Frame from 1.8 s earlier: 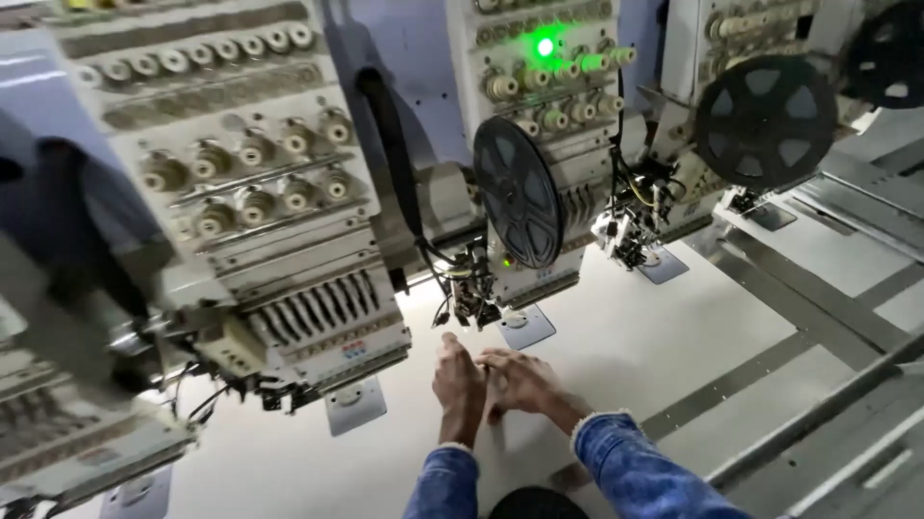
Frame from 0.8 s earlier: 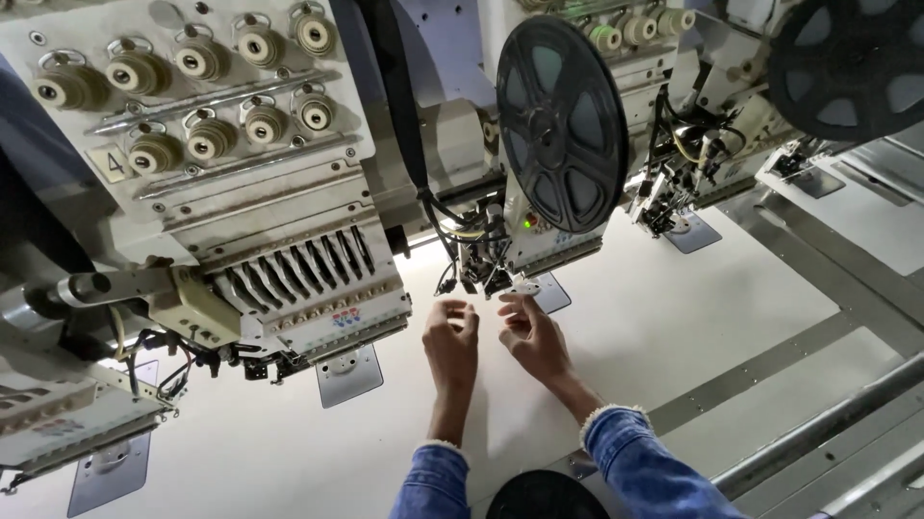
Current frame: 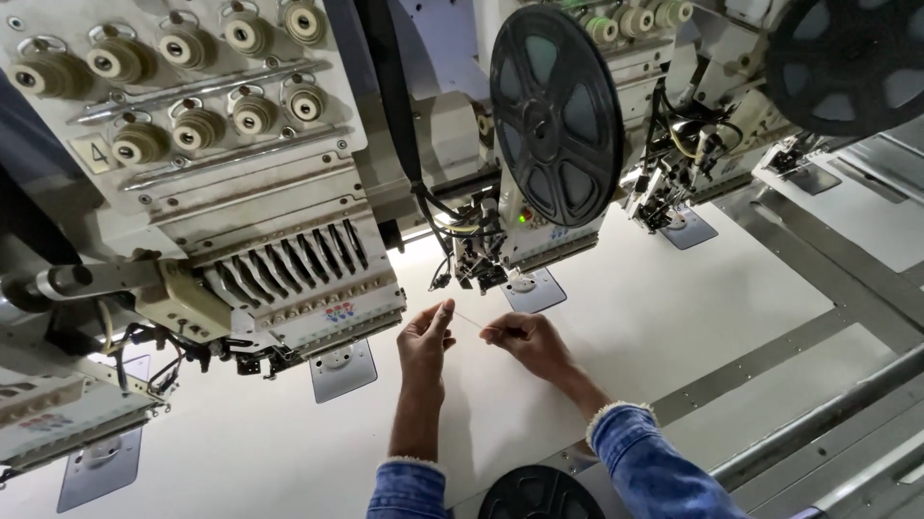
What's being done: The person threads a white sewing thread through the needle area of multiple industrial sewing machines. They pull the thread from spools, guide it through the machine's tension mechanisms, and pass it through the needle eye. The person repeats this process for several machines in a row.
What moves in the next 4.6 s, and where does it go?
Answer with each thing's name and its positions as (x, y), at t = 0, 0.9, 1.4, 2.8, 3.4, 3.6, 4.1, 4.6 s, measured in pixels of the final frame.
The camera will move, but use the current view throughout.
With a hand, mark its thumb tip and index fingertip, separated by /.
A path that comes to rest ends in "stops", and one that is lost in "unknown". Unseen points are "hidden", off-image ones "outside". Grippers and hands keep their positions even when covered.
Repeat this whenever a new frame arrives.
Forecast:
thin white thread: (468, 320) (487, 292) (480, 282) stops
left hand: (453, 302)/(451, 307) (479, 316)/(482, 318) (464, 294)/(470, 302) (469, 292)/(469, 298) stops
right hand: (482, 334)/(482, 336) (490, 315)/(486, 316) (488, 303)/(486, 316) (493, 306)/(494, 315) (493, 306)/(493, 317) (492, 306)/(493, 315) (491, 307)/(490, 317) (486, 300)/(493, 288)

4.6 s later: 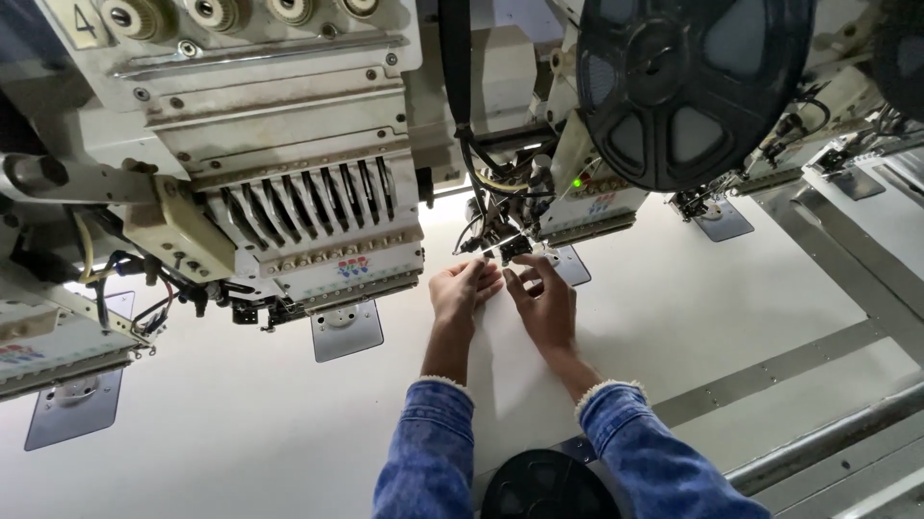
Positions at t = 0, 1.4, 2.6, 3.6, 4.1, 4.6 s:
right hand: (508, 271)/(515, 259) (498, 292)/(502, 258) (506, 286)/(504, 254) stops

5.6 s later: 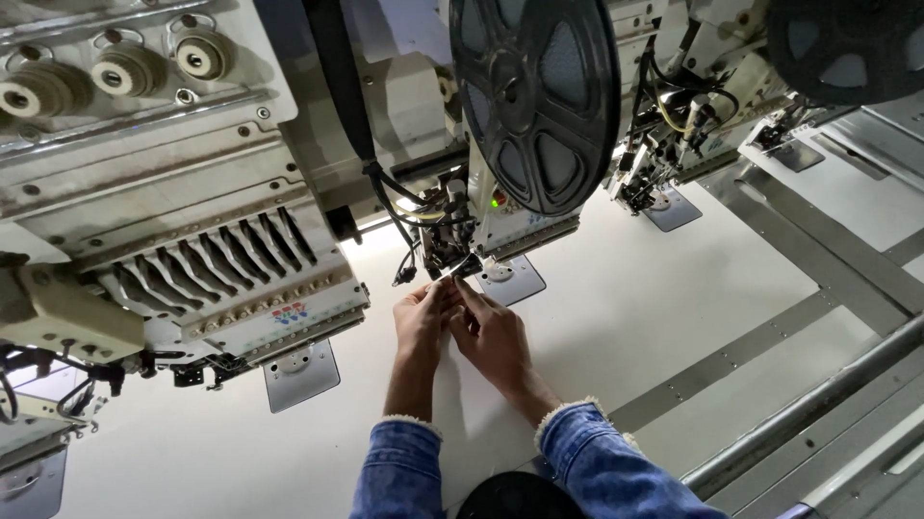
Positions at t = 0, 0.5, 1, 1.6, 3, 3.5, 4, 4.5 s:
right hand: (458, 310)/(452, 274) (460, 308)/(452, 276) (458, 310)/(451, 275) (455, 315)/(452, 274) (455, 316)/(457, 273) (458, 311)/(456, 274) (457, 308)/(449, 276) (471, 304)/(474, 270)

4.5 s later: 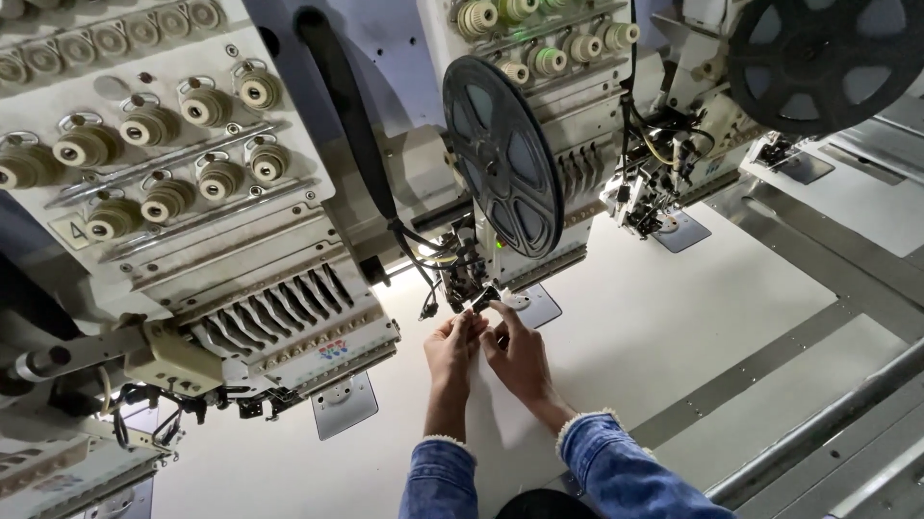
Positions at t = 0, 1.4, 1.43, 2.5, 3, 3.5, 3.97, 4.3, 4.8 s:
black plastic spoked reel: (547, 507) (547, 507) (547, 507) (547, 507) (547, 507) (547, 507) (741, 423) (720, 417) outside
left hand: (471, 308)/(477, 314) (470, 328)/(466, 324) (466, 335)/(465, 329) (434, 401)/(431, 373) (456, 417)/(440, 389) (525, 469)/(483, 389) (511, 458)/(481, 410) (511, 466)/(515, 448) (703, 480)/(690, 462)
right hand: (490, 331)/(491, 300) (499, 331)/(491, 305) (499, 331)/(492, 305) (494, 337)/(496, 318) (552, 376)/(570, 351) (533, 398)/(552, 353) (755, 416)/(791, 393) (729, 418)/(756, 364) (734, 463)/(702, 422)

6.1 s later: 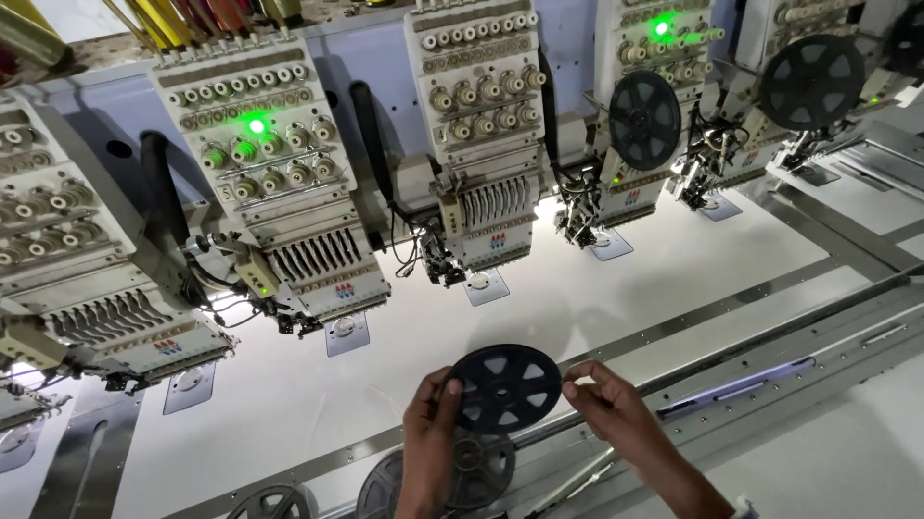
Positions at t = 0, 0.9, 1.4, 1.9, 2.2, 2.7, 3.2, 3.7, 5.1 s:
black plastic spoked reel: (502, 389) (506, 443) (483, 389) (392, 219) (392, 193) (416, 169) (436, 173) (442, 179) (442, 179)
thin white thread: hidden hidden hidden hidden hidden hidden hidden (460, 248) (478, 298)
left hand: (455, 383)/(464, 376) (482, 418)/(484, 410) (454, 380)/(495, 388) (402, 241)/(411, 239) (402, 210)/(407, 202) (428, 177)/(414, 166) (428, 189)/(429, 172) (434, 234)/(438, 231) (473, 291)/(475, 291)
right hand: (565, 390)/(562, 390) (561, 429)/(549, 413) (527, 411)/(510, 391) (420, 190)/(427, 181) (419, 192)/(409, 189) (439, 184)/(428, 181) (467, 264)/(470, 222) (450, 257)/(447, 253) (484, 308)/(478, 310)

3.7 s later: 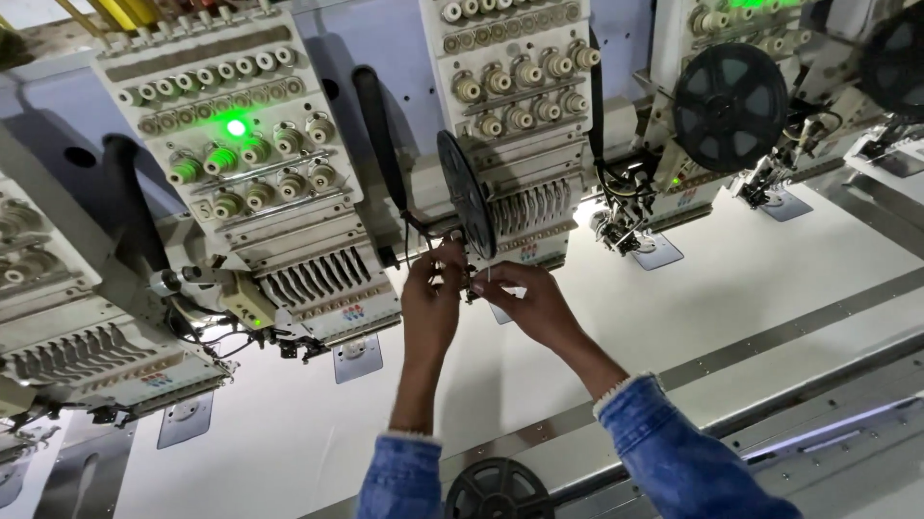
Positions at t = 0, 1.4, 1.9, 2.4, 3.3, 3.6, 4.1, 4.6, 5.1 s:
thin white thread: (488, 274) (509, 332) (468, 319) (468, 327) (463, 298) (463, 288) stops
left hand: (457, 260)/(461, 254) (504, 327)/(506, 326) (459, 318)/(460, 324) (456, 329)/(458, 332) (453, 306)/(458, 310) (456, 302)/(457, 305) stops
right hand: (476, 286)/(471, 279) (516, 343)/(509, 345) (469, 314)/(470, 318) (477, 330)/(481, 328) (471, 301)/(472, 317) (479, 310)/(475, 322) (475, 312)/(473, 322) (474, 308)/(472, 313) (476, 308)/(472, 311)

